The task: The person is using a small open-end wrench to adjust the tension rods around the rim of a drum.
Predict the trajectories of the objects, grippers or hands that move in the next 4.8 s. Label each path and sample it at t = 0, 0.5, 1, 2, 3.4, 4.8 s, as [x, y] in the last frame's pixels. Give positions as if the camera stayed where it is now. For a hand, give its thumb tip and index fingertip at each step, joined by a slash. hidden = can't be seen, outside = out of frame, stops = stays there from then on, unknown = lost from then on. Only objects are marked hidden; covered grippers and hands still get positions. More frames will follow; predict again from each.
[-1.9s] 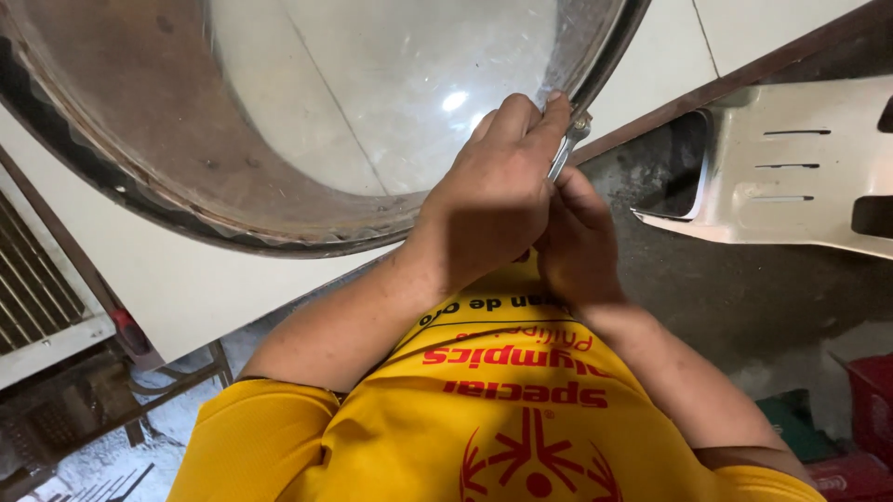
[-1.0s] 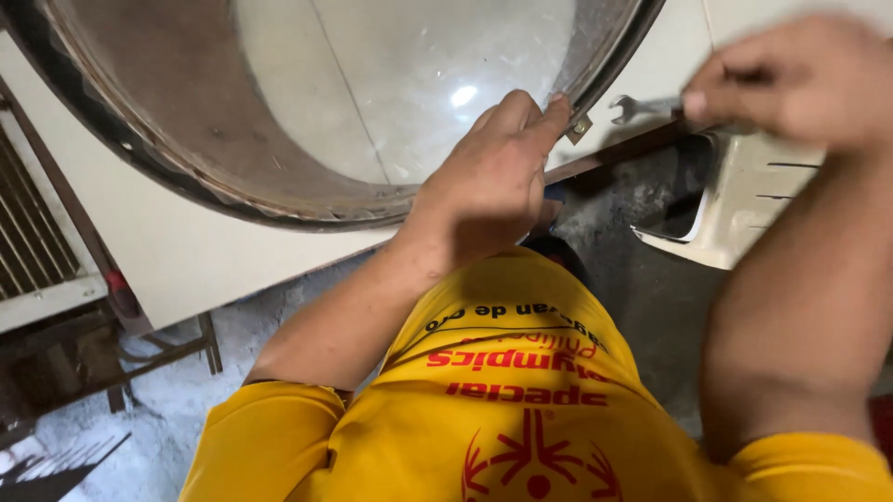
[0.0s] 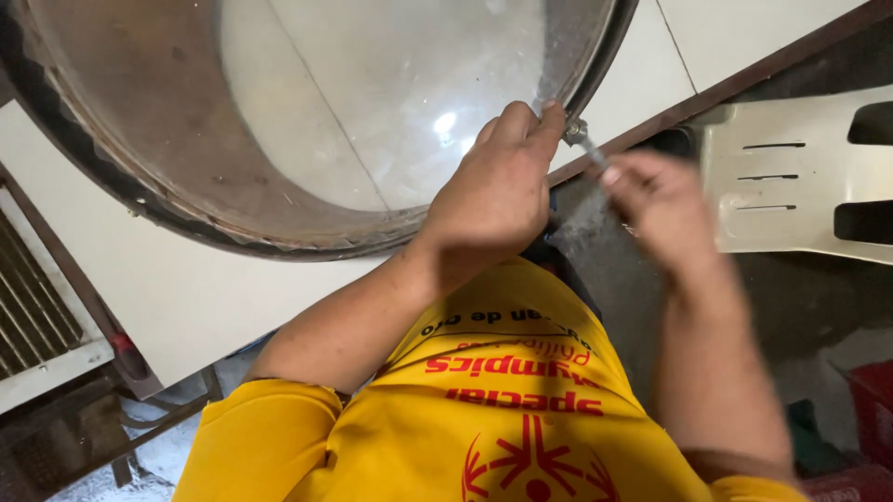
small silver open-end wrench: [597, 158] [650, 91] [594, 162] [557, 159] [573, 167] [575, 163]
left hand: [531, 170]/[560, 105] [530, 180]/[559, 111] [536, 167]/[560, 106] [541, 202]/[555, 102] [533, 172]/[559, 106] [528, 177]/[557, 108]
right hand: [605, 175]/[600, 167] [671, 89]/[666, 74] [619, 199]/[613, 167] [538, 212]/[564, 160] [565, 212]/[570, 175] [574, 189]/[584, 160]

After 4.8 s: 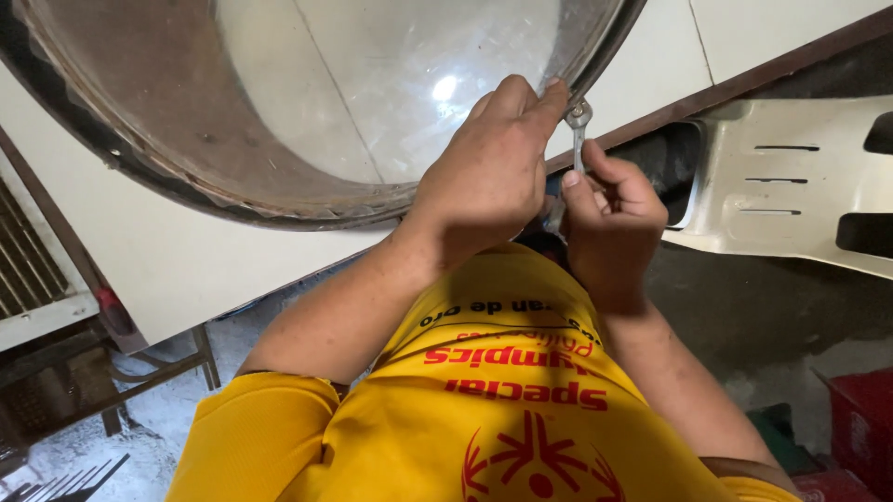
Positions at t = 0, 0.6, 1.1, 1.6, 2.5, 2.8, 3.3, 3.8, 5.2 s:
small silver open-end wrench: [578, 149] [594, 159] [579, 153] [587, 151] [644, 116] [612, 150] [573, 153] [558, 155] [588, 165]
right hand: [574, 177]/[588, 147] [597, 186]/[602, 173] [573, 194]/[581, 180] [590, 182]/[593, 177] [668, 127]/[661, 109] [618, 178]/[629, 153] [572, 215]/[581, 174] [531, 208]/[562, 156] [598, 189]/[593, 174]

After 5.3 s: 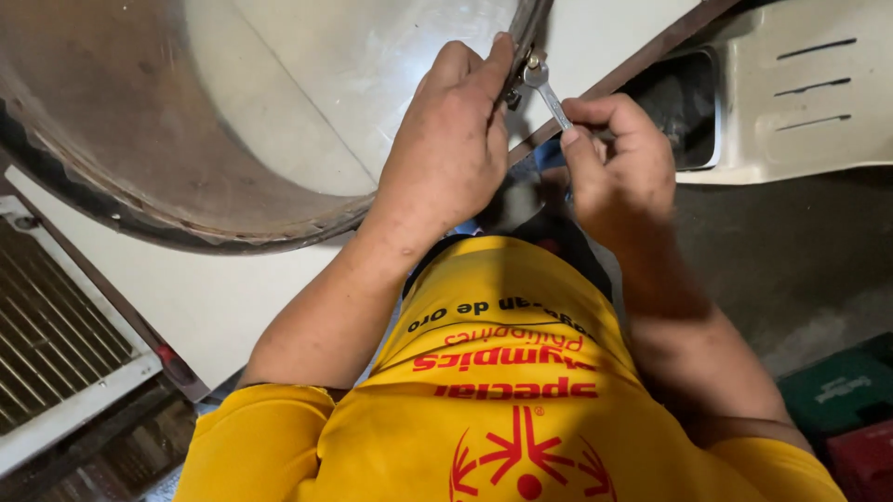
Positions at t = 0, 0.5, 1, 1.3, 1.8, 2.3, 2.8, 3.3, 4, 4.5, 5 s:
small silver open-end wrench: [555, 107] [523, 107] [576, 65] [586, 28] [564, 100] [537, 109] [568, 70] outside [602, 51] [561, 95] [531, 113]
left hand: [492, 113]/[509, 35] [494, 110]/[509, 35] [491, 111]/[507, 34] [498, 104]/[508, 29] [497, 107]/[509, 35] [498, 102]/[507, 31] [481, 111]/[501, 31] [493, 89]/[510, 17] [501, 95]/[508, 26] [497, 102]/[511, 29] [491, 104]/[507, 33]
right hand: [566, 131]/[562, 114] [517, 148]/[531, 123] [598, 71]/[597, 60] [619, 2]/[594, 9] [577, 116]/[573, 113] [539, 140]/[549, 117] [572, 78]/[571, 61] outside [643, 43]/[610, 40] [591, 127]/[567, 93] [530, 151]/[537, 113]

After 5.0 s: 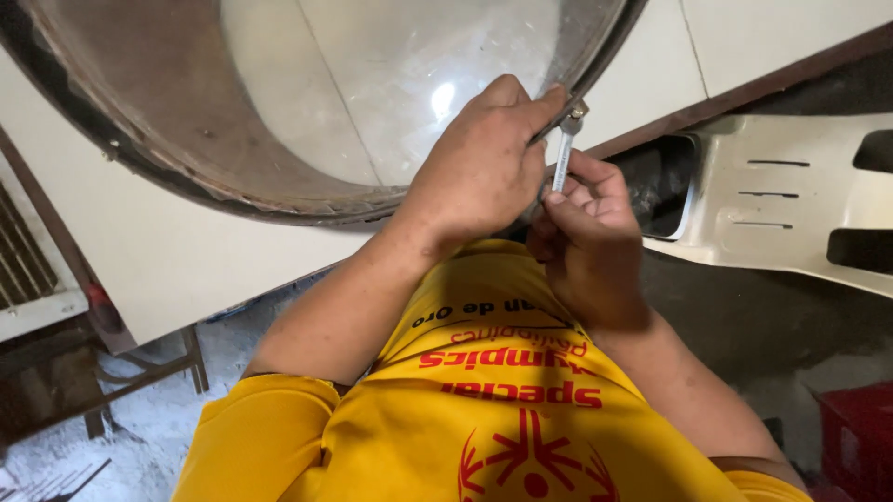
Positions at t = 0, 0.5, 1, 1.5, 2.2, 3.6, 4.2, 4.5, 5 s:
small silver open-end wrench: [562, 162] [622, 98] [665, 85] [600, 149] [566, 169] [606, 154] [572, 160] [560, 151] [623, 61]
right hand: [553, 196]/[566, 163] [660, 101]/[616, 84] [713, 114]/[676, 75] [630, 178]/[613, 150] [553, 207]/[576, 154] [621, 177]/[615, 142] [569, 188]/[580, 150] [551, 180]/[571, 145] [659, 74]/[595, 75]

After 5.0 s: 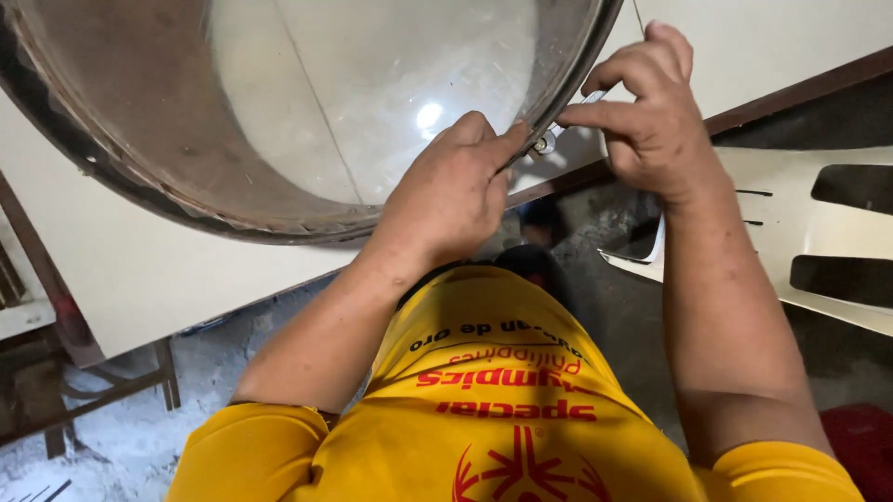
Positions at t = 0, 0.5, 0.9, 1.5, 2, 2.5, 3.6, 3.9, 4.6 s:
small silver open-end wrench: [586, 103] [564, 179] [541, 192] [552, 168] [585, 135] [601, 159] [529, 190] [555, 179] [609, 169]
right hand: [620, 117]/[560, 115] [585, 201]/[573, 168] [544, 242]/[553, 186] [579, 194]/[562, 153] [586, 175]/[567, 133] [607, 188]/[606, 157] [520, 215]/[538, 183] [561, 196]/[562, 167] [599, 189]/[600, 158]

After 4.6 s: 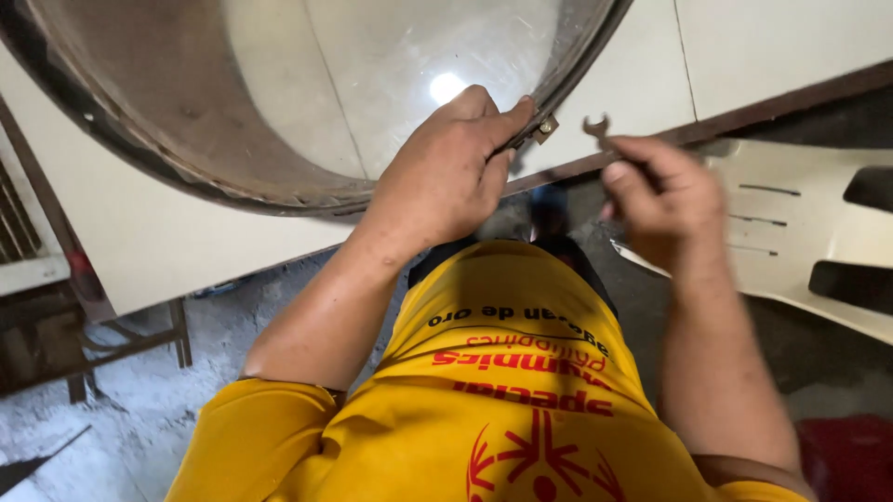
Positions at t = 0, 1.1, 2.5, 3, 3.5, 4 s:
small silver open-end wrench: [618, 155] [543, 195] [521, 167] [524, 167] [532, 165] [588, 99]
right hand: [606, 176]/[610, 142] [539, 241]/[514, 239] [510, 204]/[496, 250] [507, 208]/[496, 243] [527, 193]/[514, 218] [605, 92]/[605, 77]

